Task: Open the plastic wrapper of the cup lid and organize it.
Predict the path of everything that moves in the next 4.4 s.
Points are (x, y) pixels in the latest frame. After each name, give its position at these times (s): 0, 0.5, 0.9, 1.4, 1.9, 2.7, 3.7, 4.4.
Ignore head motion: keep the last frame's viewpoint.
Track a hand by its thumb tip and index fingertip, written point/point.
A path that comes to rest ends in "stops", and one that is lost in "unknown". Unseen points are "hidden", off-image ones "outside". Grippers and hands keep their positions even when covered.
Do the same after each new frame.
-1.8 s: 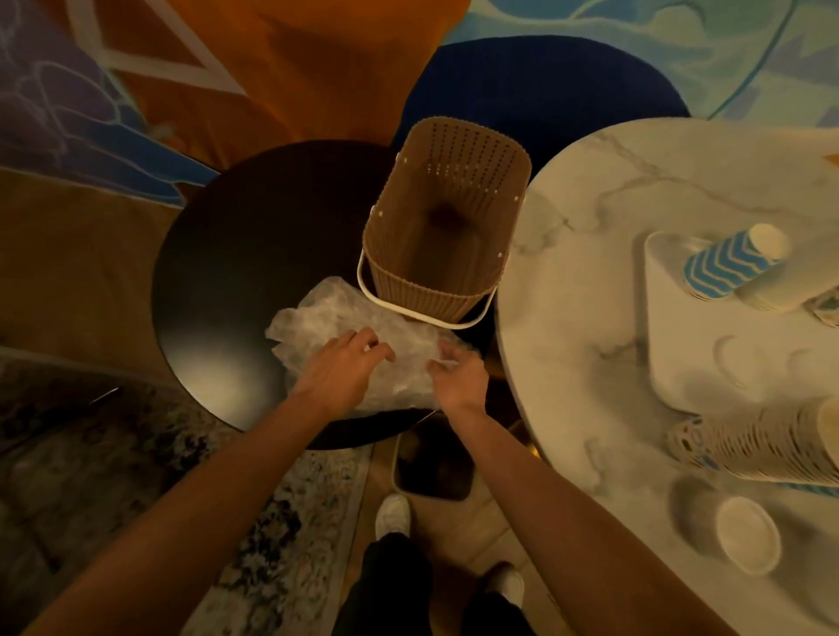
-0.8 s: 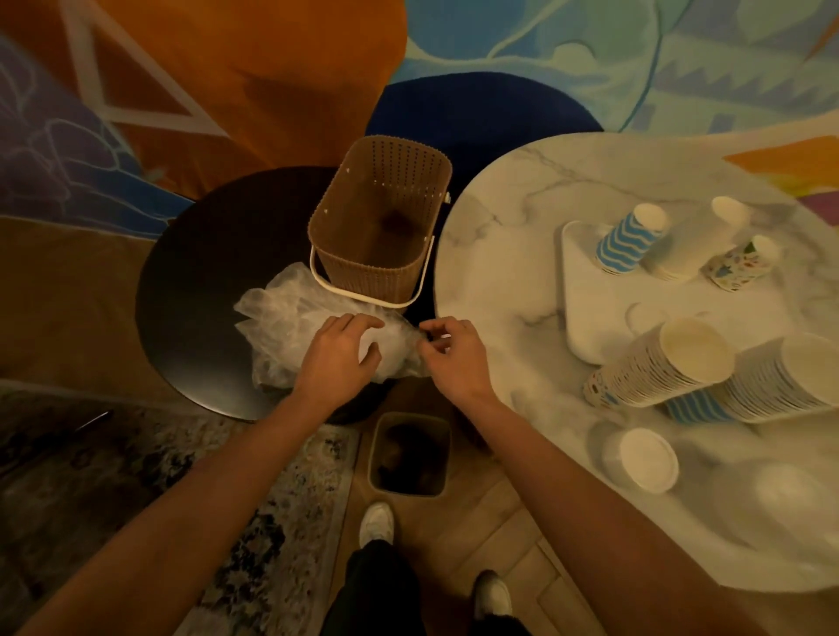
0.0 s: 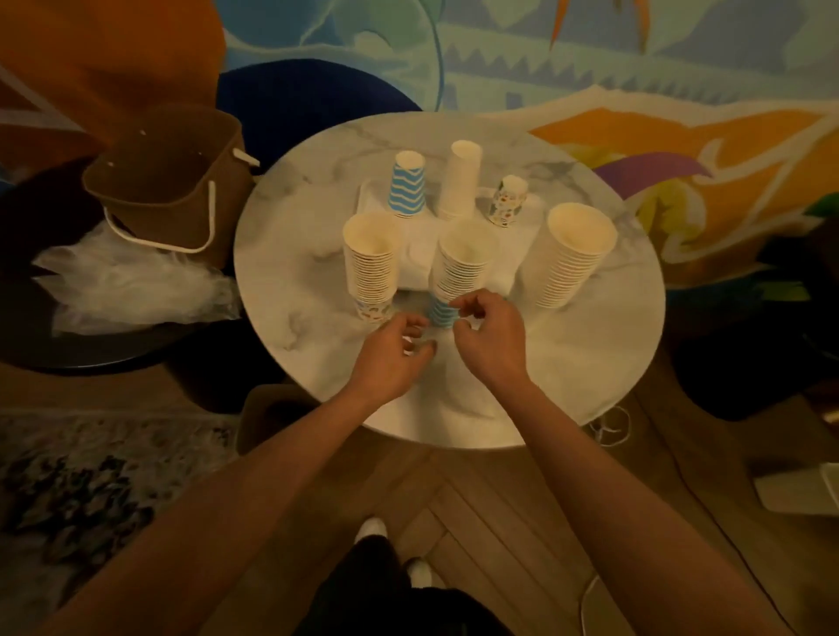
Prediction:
clear plastic lid sleeve: (465, 384) (481, 379) (466, 367) (421, 325) (408, 325) (388, 332) (400, 350) (405, 308)
stack of translucent cup lids: (460, 368) (483, 381) (468, 364) (407, 315) (405, 322) (370, 322) (355, 323) (363, 324)
left hand: (434, 341)/(425, 321) (477, 355)/(462, 353) (460, 343)/(458, 346) (398, 309)/(379, 298) (395, 311)/(378, 299) (360, 304)/(350, 304) (342, 305)/(328, 306) (340, 310)/(372, 305)
right hand: (457, 321)/(449, 306) (473, 345)/(481, 358) (468, 325)/(453, 348) (454, 351)/(457, 354) (436, 345)/(438, 318) (428, 348)/(432, 331) (444, 355)/(458, 334) (460, 304)/(491, 282)

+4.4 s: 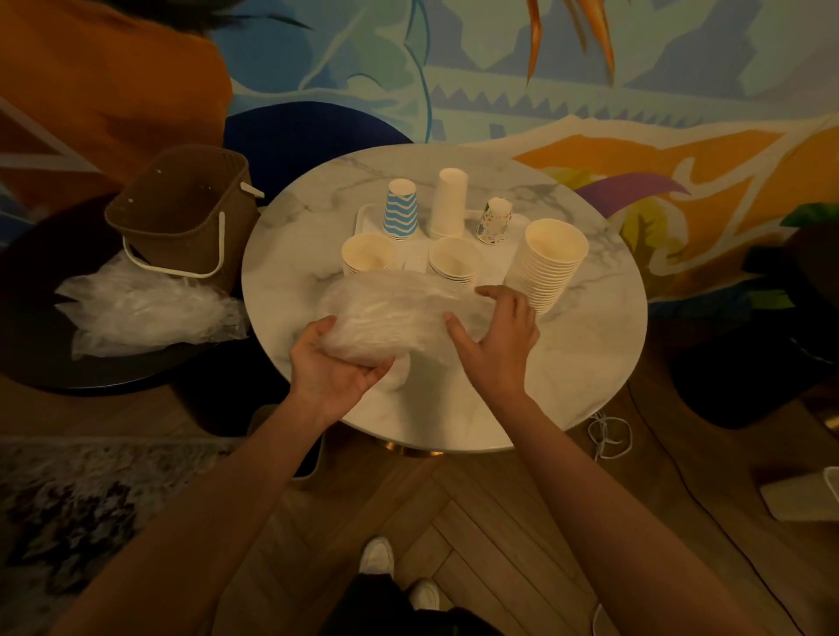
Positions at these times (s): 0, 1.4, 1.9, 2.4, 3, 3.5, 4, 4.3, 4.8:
clear plastic lid sleeve: (400, 317) (421, 311) (475, 295) (496, 299) (503, 264) (469, 260) (410, 239) (387, 237) (390, 237)
stack of translucent cup lids: (362, 330) (377, 314) (416, 315) (436, 321) (443, 309) (457, 310) (432, 296) (419, 287) (387, 273)
left hand: (341, 319)/(370, 315) (355, 303)/(386, 301) (373, 309)/(395, 302) (404, 322)/(400, 287) (420, 307)/(428, 291) (411, 347)/(405, 304) (419, 299)/(421, 275) (405, 286)/(415, 273) (375, 249)/(411, 246)
right hand: (449, 311)/(476, 291) (386, 372)/(404, 376) (429, 324)/(456, 298) (436, 319)/(450, 294) (455, 310)/(453, 277) (466, 314)/(449, 289) (459, 278)/(456, 258) (463, 278)/(463, 277) (433, 327)/(440, 320)

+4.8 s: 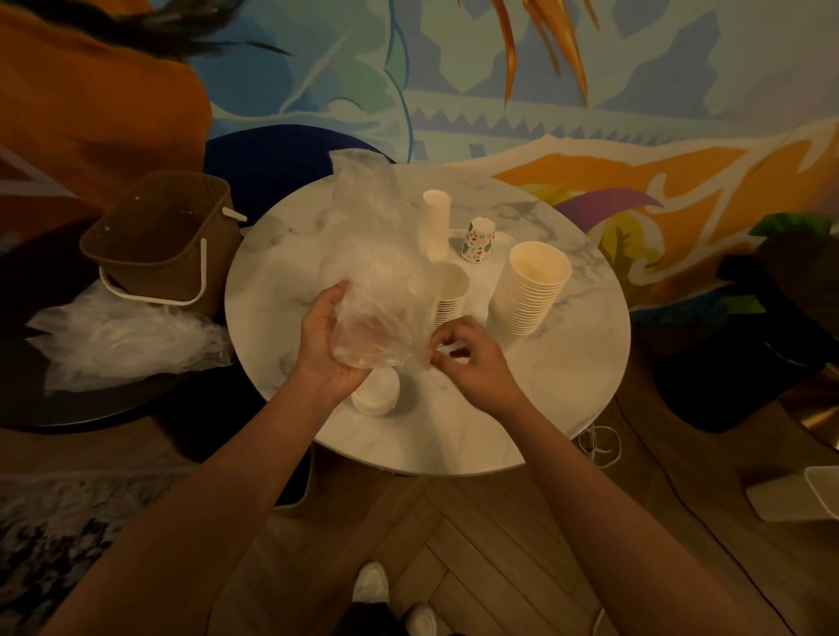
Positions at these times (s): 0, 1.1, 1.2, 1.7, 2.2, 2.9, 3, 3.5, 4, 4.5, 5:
clear plastic lid sleeve: (376, 266) (380, 271) (378, 270) (381, 248) (399, 258) (469, 252) (475, 259) (468, 263) (460, 275) (438, 295) (410, 269)
stack of translucent cup lids: (375, 304) (364, 286) (365, 284) (377, 267) (397, 266) (450, 277) (459, 271) (466, 291) (472, 288) (447, 302) (403, 262)
left hand: (363, 283)/(398, 275) (378, 295)/(401, 291) (381, 296)/(404, 294) (398, 279)/(413, 279) (396, 286)/(414, 284) (434, 323)/(432, 290) (424, 327)/(422, 297) (410, 271)/(413, 263) (412, 297)/(407, 266) (436, 302)/(417, 259) (423, 267)/(403, 248)
right hand: (422, 353)/(429, 346) (395, 296)/(412, 273) (402, 298)/(413, 286) (413, 304)/(433, 288) (396, 347)/(404, 347) (450, 290)/(446, 266) (457, 283)/(450, 262) (466, 295)/(455, 265) (473, 299)/(459, 273) (461, 305)/(460, 264) (446, 285)/(452, 284)

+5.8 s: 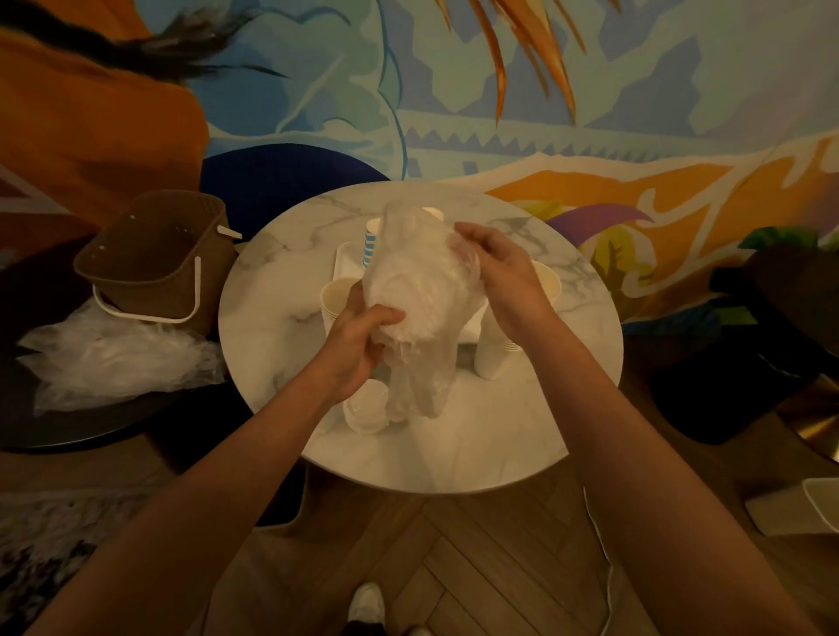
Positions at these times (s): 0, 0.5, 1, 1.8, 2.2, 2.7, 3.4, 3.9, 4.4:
clear plastic lid sleeve: (419, 302) (424, 334) (396, 366) (374, 377) (374, 377) (297, 439) (111, 344) (127, 358) (131, 361)
stack of translucent cup lids: (410, 295) (425, 314) (476, 340) (446, 403) stops
left hand: (404, 315)/(398, 276) (432, 354)/(413, 296) (350, 375)/(367, 370) (330, 390)/(342, 389) (337, 391)/(344, 392) (296, 407)/(314, 390) (33, 337)/(51, 311) (70, 366)/(103, 348) (77, 376)/(102, 352)
right hand: (449, 238)/(451, 231) (423, 313)/(426, 291) (481, 344)/(468, 346) (454, 385)/(460, 397) (428, 359)/(445, 332) (283, 379)/(310, 353) (193, 329)/(193, 315) (185, 369)/(166, 353) (178, 380)/(169, 352)

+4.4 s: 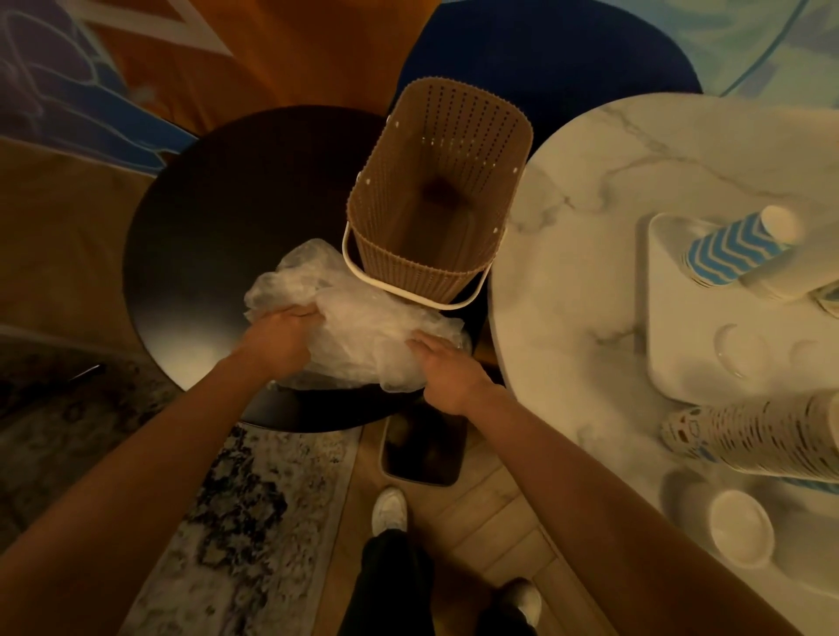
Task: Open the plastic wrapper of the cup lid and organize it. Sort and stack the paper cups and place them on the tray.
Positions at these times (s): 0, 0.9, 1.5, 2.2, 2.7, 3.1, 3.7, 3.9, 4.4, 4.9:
short stack of floral paper cups: (822, 434) (822, 434) (822, 434) (806, 410) outside outside outside outside outside outside
tall stack of floral paper cups: (734, 433) (734, 433) (734, 433) (746, 445) outside outside outside outside outside outside
left hand: (305, 344)/(322, 309) (416, 366)/(407, 313) (774, 536)/(737, 430) (761, 413)/(767, 414) outside outside outside outside outside outside
right hand: (427, 381)/(407, 332) (531, 386)/(522, 350) outside (811, 467)/outside outside outside outside outside outside outside

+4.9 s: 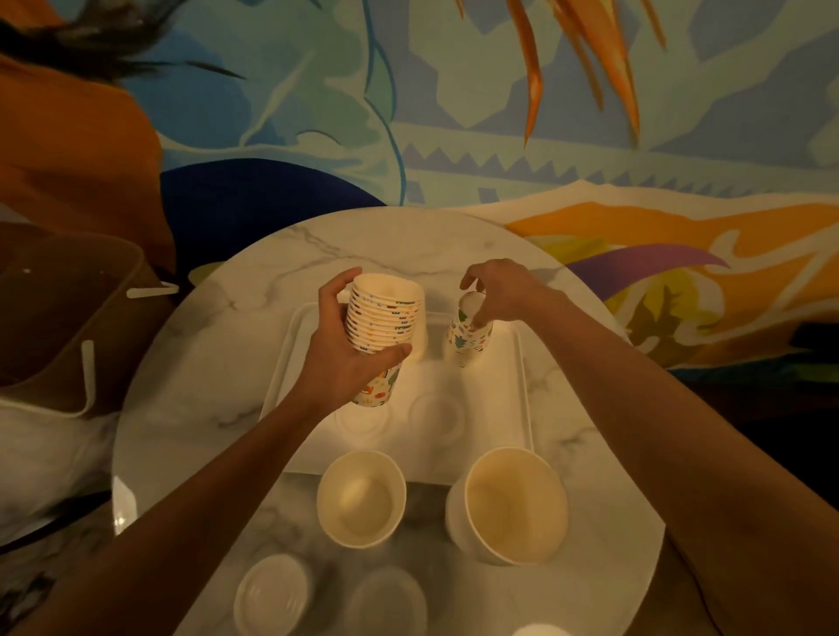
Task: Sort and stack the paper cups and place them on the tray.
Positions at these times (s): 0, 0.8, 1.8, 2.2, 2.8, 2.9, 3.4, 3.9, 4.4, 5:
short stack of floral paper cups: (469, 324) hidden (463, 350) stops
tall stack of floral paper cups: (380, 334) (468, 281) (515, 304) (486, 300) (475, 306) stops
tall stack of blue striped paper cups: (362, 498) (362, 498) (362, 498) (362, 498) (362, 498) (362, 498) (362, 498) (354, 511) (345, 499) (283, 419)
left hand: (408, 350)/(360, 275) (493, 303)/(437, 235) (469, 273)/(452, 279) (463, 262)/(474, 255) (437, 260)/(440, 256) (417, 258)/(422, 256) (320, 381)/(315, 345) (351, 578)/(347, 469) (360, 570)/(348, 474) (304, 477)/(269, 379)
right hand: (470, 330)/(461, 288) (499, 283)/(460, 314) (531, 281)/(557, 273) (467, 301)/(492, 258) (456, 307)/(486, 247) (450, 297)/(477, 242) (340, 355)/(369, 297) (308, 543)/(349, 421) (321, 523)/(353, 413) (253, 425)/(310, 363)

